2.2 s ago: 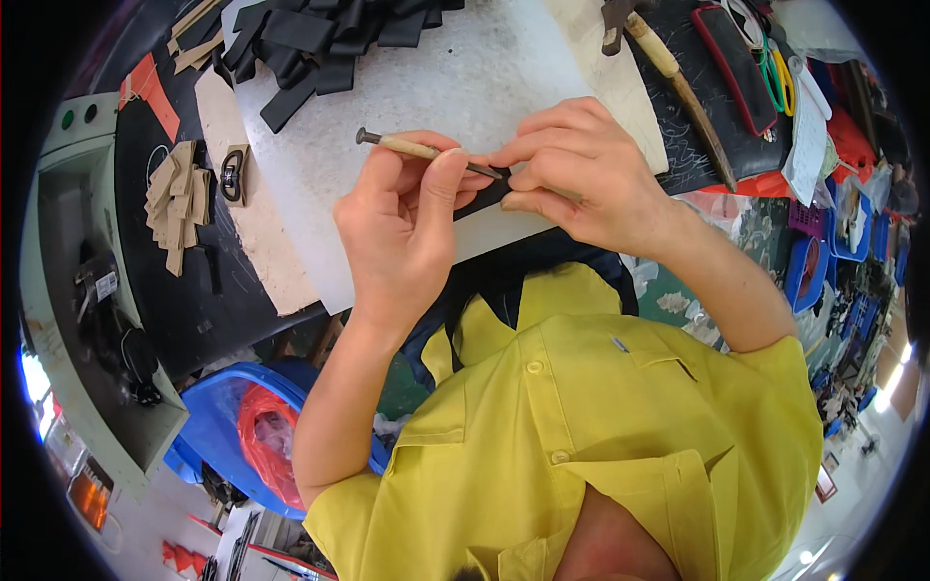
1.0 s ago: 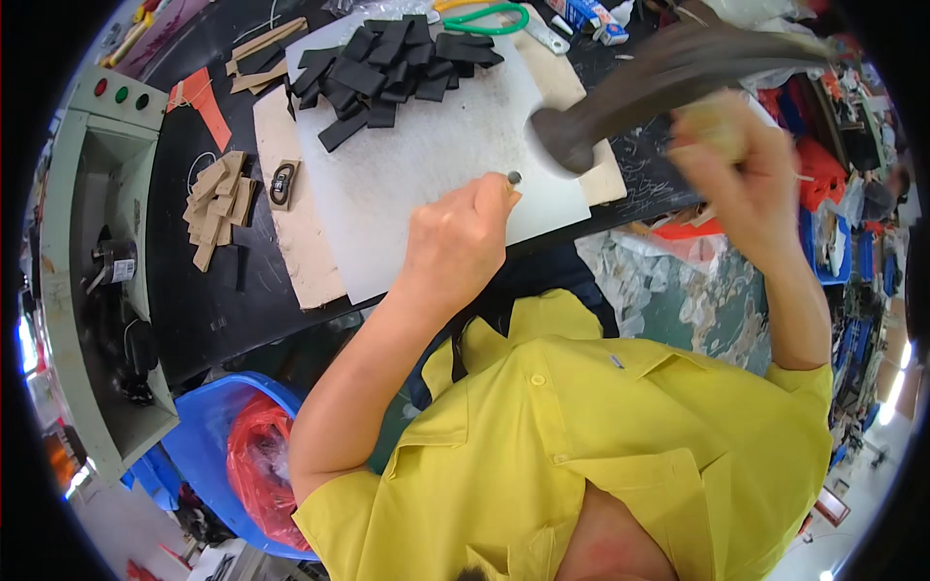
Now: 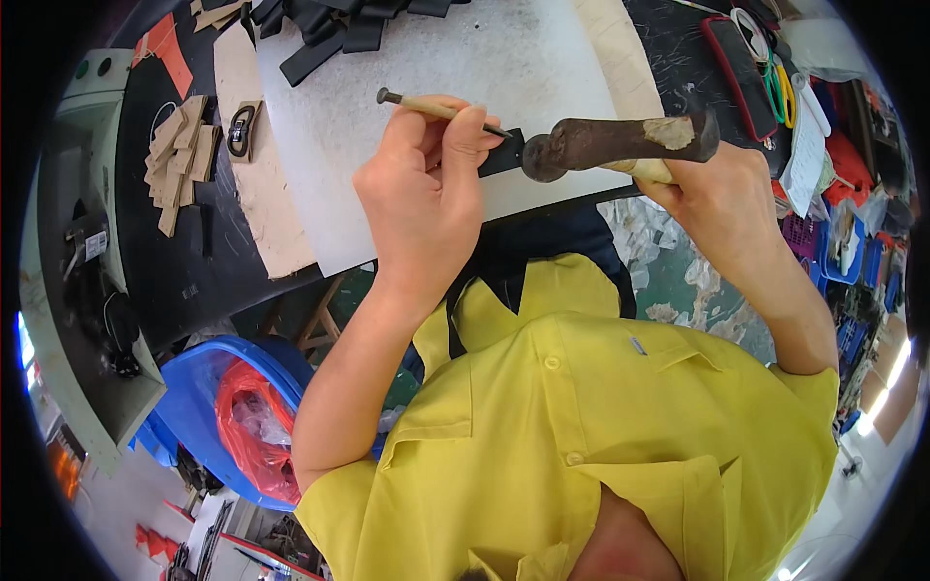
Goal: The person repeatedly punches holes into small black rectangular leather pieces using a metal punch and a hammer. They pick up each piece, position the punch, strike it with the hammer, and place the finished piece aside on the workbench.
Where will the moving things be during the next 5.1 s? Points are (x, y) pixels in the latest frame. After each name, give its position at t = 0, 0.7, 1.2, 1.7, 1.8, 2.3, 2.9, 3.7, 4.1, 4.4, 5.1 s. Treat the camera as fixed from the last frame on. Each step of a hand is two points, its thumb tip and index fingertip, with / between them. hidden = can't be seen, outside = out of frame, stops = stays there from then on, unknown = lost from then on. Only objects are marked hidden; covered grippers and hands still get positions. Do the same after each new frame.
wooden-handled hammer: (632, 153) (859, 147) (751, 68) (616, 153) (603, 159) (611, 155) (605, 155) (597, 154) (560, 151) (561, 150) (574, 151)
tape-wrapped metal hole punch: (443, 113) (527, 103) (519, 119) (505, 109) (498, 117) (373, 149) (420, 209) (413, 221) (410, 213) (290, 158) (392, 147)
black rectangular template piece with holes: (498, 154) (498, 154) (498, 154) (498, 154) (498, 154) (498, 154) (476, 159) (474, 160) (464, 159) stops
left hand: (470, 111)/(469, 112) (525, 122)/(507, 132) (518, 130)/(499, 144) (500, 126)/(497, 126) (508, 130)/(493, 129) (403, 142)/(398, 143) (435, 193)/(440, 169) (437, 191)/(450, 172) (440, 183)/(438, 174) (263, 143)/(292, 114) (425, 150)/(403, 161)
right hand: (637, 180)/(661, 156) (805, 66)/(815, 73) (721, 101)/(744, 82) (639, 168)/(661, 149) (624, 172)/(641, 150) (628, 173)/(634, 143) (632, 173)/(638, 146) (629, 166)/(638, 142) (601, 158)/(612, 140) (606, 160)/(611, 143) (617, 165)/(622, 153)

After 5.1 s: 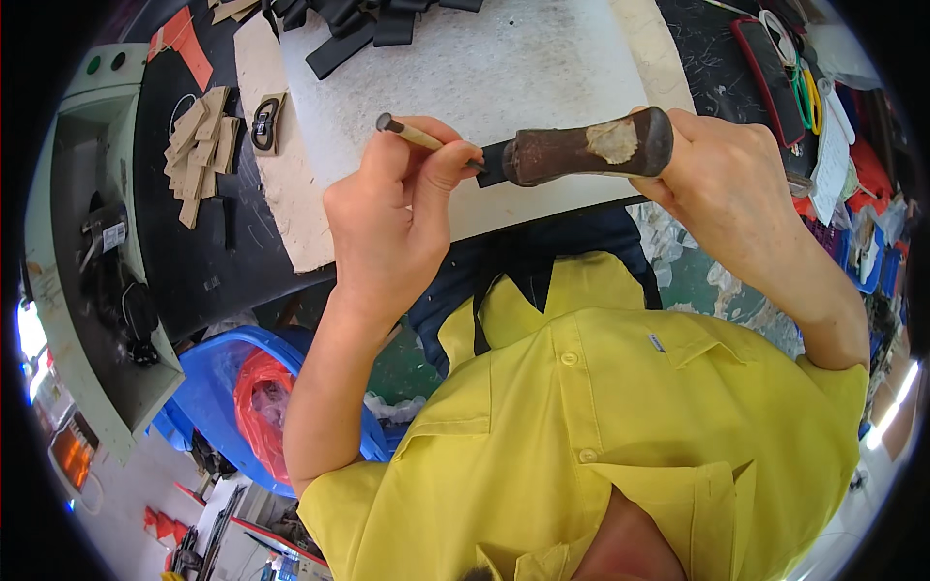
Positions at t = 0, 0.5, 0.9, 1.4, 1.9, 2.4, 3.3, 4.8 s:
wooden-handled hammer: (610, 153) (610, 115) (672, 29) (605, 135) (614, 143) (772, 7) (717, 70) (717, 70)
tape-wrapped metal hole punch: (429, 142) (485, 168) (505, 142) (400, 144) (431, 135) (507, 116) (486, 163) (448, 194)
black rectangular template piece with holes: (497, 163) (497, 163) (497, 163) (497, 163) (497, 163) (497, 163) (520, 133) (579, 31)
black rectangular leather piece: hidden hidden hidden hidden hidden hidden (516, 148) (223, 203)
left hand: (462, 147)/(440, 157) (488, 165)/(472, 174) (497, 157)/(478, 164) (427, 135)/(431, 139) (456, 139)/(445, 141) (506, 138)/(480, 142) (474, 163)/(474, 140) (477, 189)/(453, 140)
right hand: (653, 170)/(661, 159) (644, 139)/(660, 114) (680, 87)/(718, 74) (629, 159)/(646, 141) (631, 164)/(648, 146) unknown

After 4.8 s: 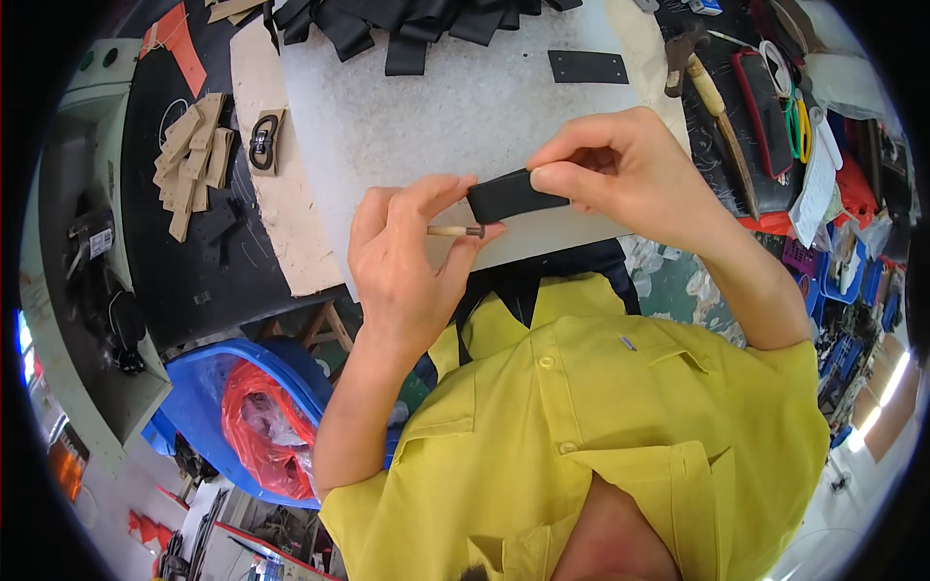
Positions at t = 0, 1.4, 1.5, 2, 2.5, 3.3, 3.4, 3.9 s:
tape-wrapped metal hole punch: (448, 231) (472, 248) (477, 251) (403, 260) (376, 278) (456, 249) (454, 249) (470, 241)
black rectangular template piece with holes: (587, 67) (587, 67) (587, 67) (587, 67) (587, 67) (586, 66) (583, 76) (509, 197)
black rectangular leather piece: (516, 195) (507, 198) (507, 198) (455, 202) (413, 221) (500, 197) (502, 197) (510, 213)
left hand: (475, 223)/(457, 180) (473, 237)/(483, 215) (466, 240)/(476, 216) (422, 235)/(435, 219) (391, 247)/(399, 233) (461, 237)/(472, 217) (463, 235)/(474, 215) (473, 234)/(474, 208)
right hand: (545, 180)/(542, 176) (557, 205)/(561, 185) (550, 207)/(552, 188) (609, 187)/(624, 162) (735, 154)/(784, 131) (608, 72)/(600, 56) (611, 75)/(600, 57) (531, 186)/(540, 185)

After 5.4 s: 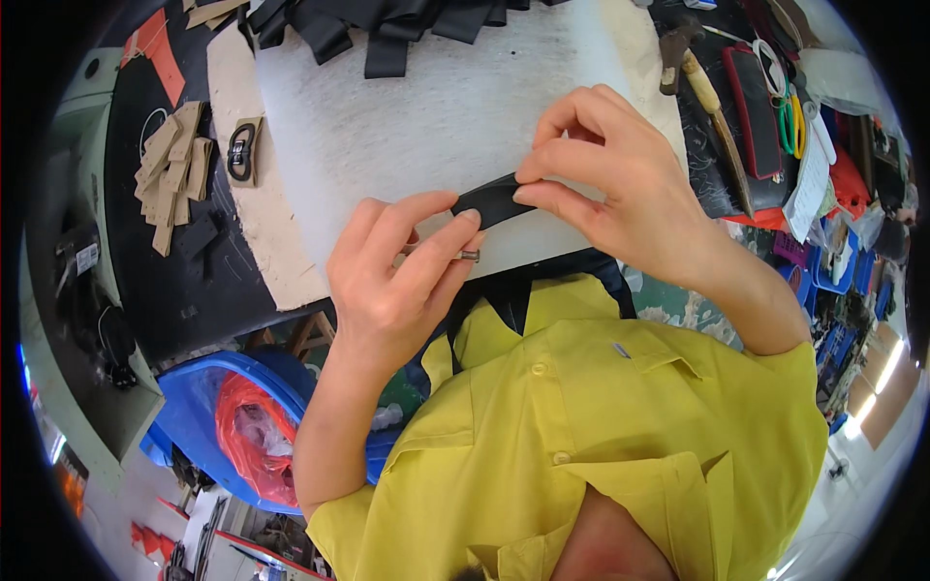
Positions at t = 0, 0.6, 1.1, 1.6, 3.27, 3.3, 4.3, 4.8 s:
tape-wrapped metal hole punch: (450, 254) (453, 257) (448, 256) (441, 254) (348, 255) (345, 255) (413, 224) (457, 252)
black rectangular template piece with holes: (494, 200) (491, 205) (500, 199) (499, 200) (359, 194) (355, 194) (469, 203) (495, 198)
left hand: (457, 241)/(469, 219) (459, 251)/(469, 222) (454, 243)/(465, 221) (454, 241)/(466, 221) (373, 225)/(360, 226) (371, 228)/(357, 228) (436, 242)/(445, 227) (459, 240)/(465, 221)
right hand: (529, 199)/(533, 170) (519, 193)/(527, 181) (547, 145)/(562, 119) (547, 212)/(530, 166) (779, 202)/(797, 204) (777, 206)/(795, 209) (718, 185)/(735, 176) (544, 211)/(544, 187)

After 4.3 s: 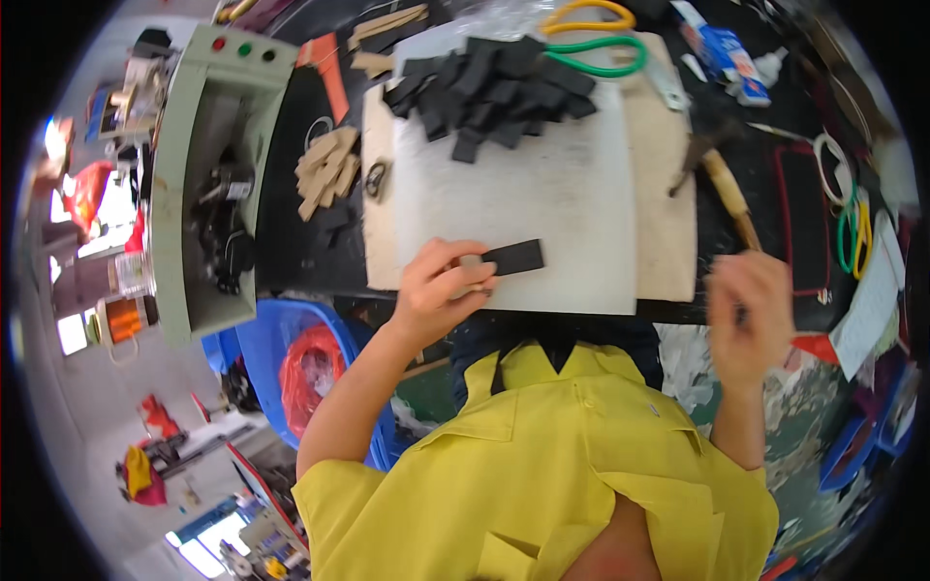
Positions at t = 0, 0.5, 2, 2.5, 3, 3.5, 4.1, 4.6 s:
wooden-handled hammer: (728, 189) (728, 189) (728, 189) (728, 189) (742, 184) (682, 219) (637, 267) (635, 253)
tape-wrapped metal hole punch: (469, 261) (491, 289) (495, 229) (504, 231) (543, 240) (548, 235) (488, 220) (533, 224)
left hand: (485, 280)/(487, 269) (499, 282)/(500, 268) (507, 231)/(511, 226) (534, 241)/(511, 242) (550, 249)/(529, 252) (552, 249)/(535, 252) (506, 222)/(510, 220) (544, 230)/(526, 238)
right hand: (717, 283)/(725, 273) (555, 276)/(553, 257) (554, 271)/(566, 260) (676, 213)/(685, 187) (710, 227)/(741, 213) (680, 259)/(710, 257) (646, 290)/(659, 281) (650, 281)/(668, 273)

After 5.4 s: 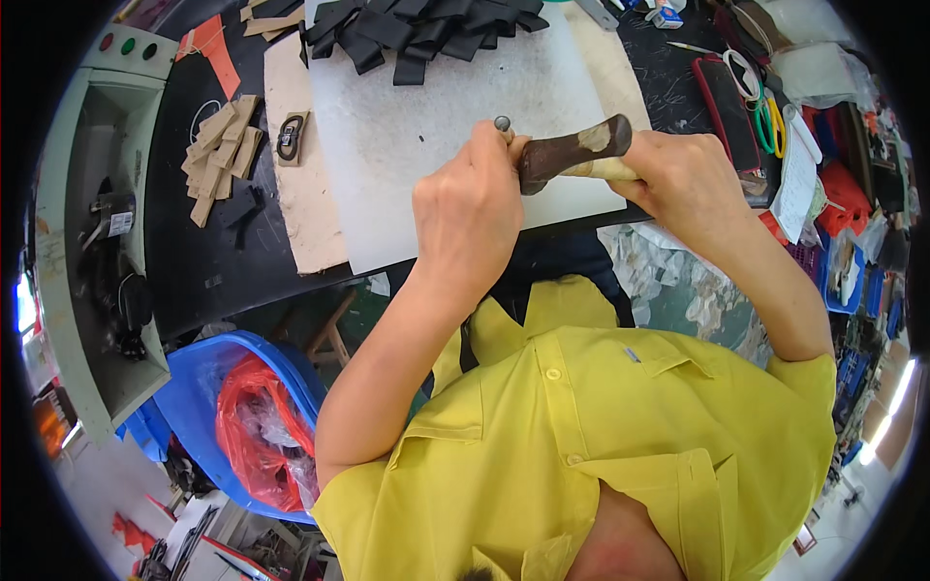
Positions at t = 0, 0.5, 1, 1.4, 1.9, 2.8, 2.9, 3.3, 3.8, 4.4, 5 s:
wooden-handled hammer: (593, 157) (596, 167) (598, 168) (626, 94) (561, 138) (567, 159) (562, 140) (589, 53) (627, 44) stops
tape-wrapped metal hole punch: (506, 132) (401, 174) (422, 179) (476, 180) (477, 174) (429, 160) (442, 154) (484, 157) (436, 150) (297, 236) (289, 70)
black rectangular template piece with holes: (498, 172) (498, 172) (498, 172) (498, 172) (498, 172) (498, 172) (498, 172) (498, 172) (498, 172) (548, 93) (545, 94)
left hand: (511, 140)/(501, 144) (420, 166)/(426, 165) (448, 179)/(437, 183) (477, 184)/(458, 197) (476, 183)/(457, 191) (448, 163)/(438, 168) (456, 164)/(446, 169) (482, 167)/(460, 177) (451, 160)/(444, 156) (296, 187)/(292, 189) (317, 47)/(304, 57)
right hand: (616, 177)/(632, 157) (621, 181)/(630, 162) (619, 184)/(629, 164) (636, 124)/(652, 119) (594, 164)/(613, 145) (591, 178)/(606, 161) (596, 160)/(612, 141) (659, 57)/(673, 49) (594, 113)/(593, 96) (583, 91)/(585, 75) outside

